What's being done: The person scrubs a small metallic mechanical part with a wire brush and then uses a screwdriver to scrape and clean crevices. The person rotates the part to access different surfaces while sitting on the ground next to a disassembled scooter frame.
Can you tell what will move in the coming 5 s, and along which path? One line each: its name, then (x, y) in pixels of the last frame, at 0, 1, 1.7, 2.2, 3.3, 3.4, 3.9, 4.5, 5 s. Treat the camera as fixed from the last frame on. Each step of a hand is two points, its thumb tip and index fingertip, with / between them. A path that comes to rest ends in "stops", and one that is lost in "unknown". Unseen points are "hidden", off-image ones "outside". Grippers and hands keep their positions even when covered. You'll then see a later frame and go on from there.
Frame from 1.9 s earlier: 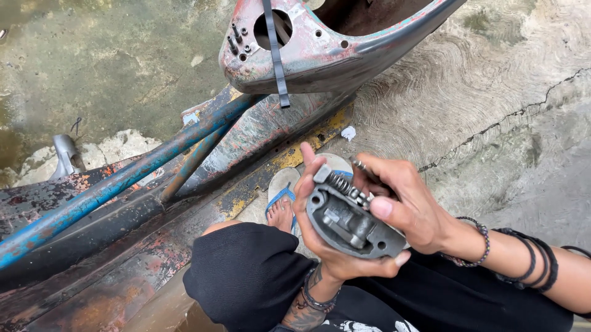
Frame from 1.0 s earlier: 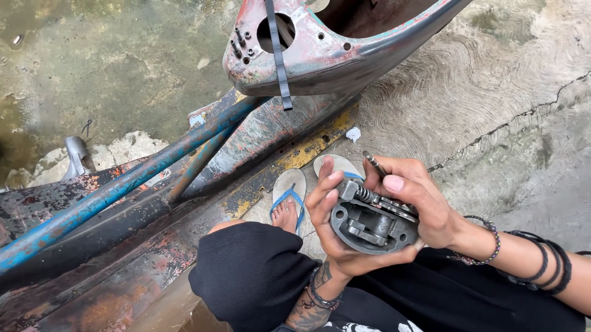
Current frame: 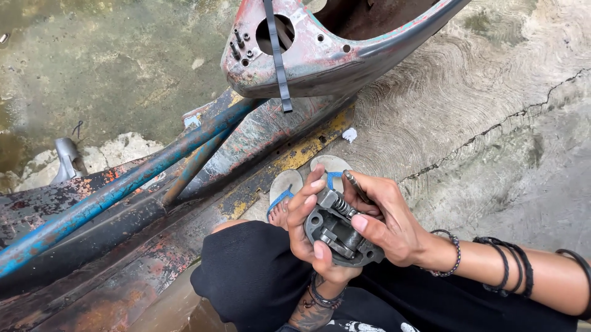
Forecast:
grey metal gear selector housing with spring: (342, 231) (339, 218) (323, 200) (337, 206) (374, 176) (371, 179) (346, 187) (337, 204) (333, 205)
slim metal screwdriver: (358, 188) (363, 183) (372, 173) (367, 189) (400, 175) (404, 173) (406, 191) (418, 216) (411, 232)
left hand: (320, 242)/(315, 200) (311, 224)/(317, 197) (298, 188)/(314, 164) (318, 216)/(314, 196) (376, 228)/(341, 150) (358, 224)/(345, 156) (334, 203)/(330, 150) (310, 201)/(336, 162) (303, 200)/(336, 157)
right hand: (357, 218)/(362, 213) (355, 207)/(362, 207) (369, 180)/(358, 191) (356, 192)/(350, 201) (410, 166)/(376, 168) (413, 182)/(375, 176) (392, 198)/(379, 178) (408, 222)/(401, 213) (402, 238)/(392, 228)

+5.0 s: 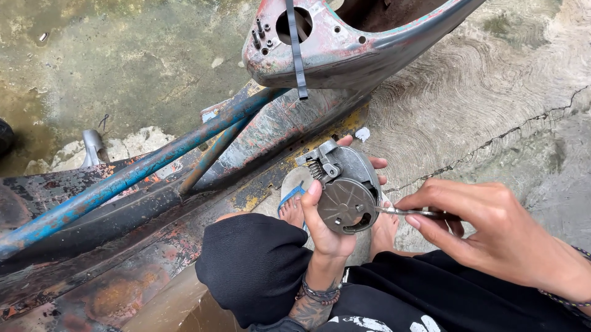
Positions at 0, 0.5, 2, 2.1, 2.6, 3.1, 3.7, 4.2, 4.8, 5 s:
grey metal gear selector housing with spring: (344, 188) (350, 191) (349, 189) (350, 189) (340, 184) (355, 207) (360, 212) (369, 223) (367, 219) (373, 219)
slim metal screwdriver: (420, 213) (426, 216) (399, 216) (400, 216) (390, 214) (427, 213) (422, 217) (448, 214) (432, 227) (436, 224)
left hand: (315, 181)/(348, 144) (327, 181)/(357, 147) (319, 176)/(335, 155) (318, 175)/(337, 155) (307, 176)/(326, 150) (317, 176)/(364, 158) (326, 179)/(379, 159) (333, 203)/(390, 171) (340, 225)/(378, 177) (351, 228)/(382, 179)
right hand: (411, 218)/(401, 209) (417, 220)/(407, 212) (400, 214)/(421, 222) (399, 214)/(421, 222) (392, 219)/(417, 222) (434, 215)/(421, 209) (431, 225)/(408, 200) (447, 218)/(431, 196) (452, 238)/(436, 220) (448, 232)/(432, 214)

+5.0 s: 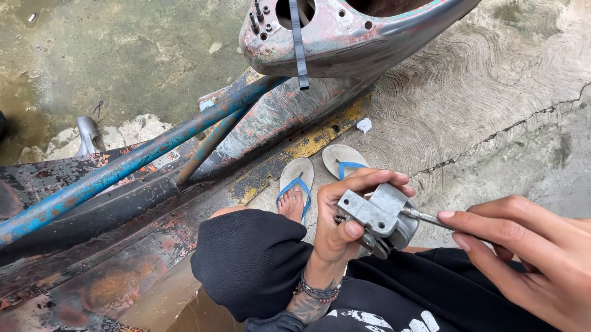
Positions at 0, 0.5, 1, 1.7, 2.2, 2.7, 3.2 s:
grey metal gear selector housing with spring: (380, 219) (382, 219) (360, 201) (361, 212) (366, 210) (381, 214) (421, 252)
slim metal screwdriver: (445, 224) (450, 221) (496, 226) (432, 238) (462, 234) (471, 226) (543, 257)
left hand: (357, 228)/(389, 176) (355, 217)/(394, 174) (332, 194)/(361, 156) (331, 196)/(358, 167) (345, 208)/(359, 166) (383, 235)/(353, 175) (441, 284)/(383, 206)
right hand: (458, 233)/(441, 214) (465, 224)/(445, 213) (488, 234)/(476, 207) (439, 246)/(428, 226) (450, 238)/(439, 220) (480, 248)/(425, 219) (556, 290)/(478, 271)

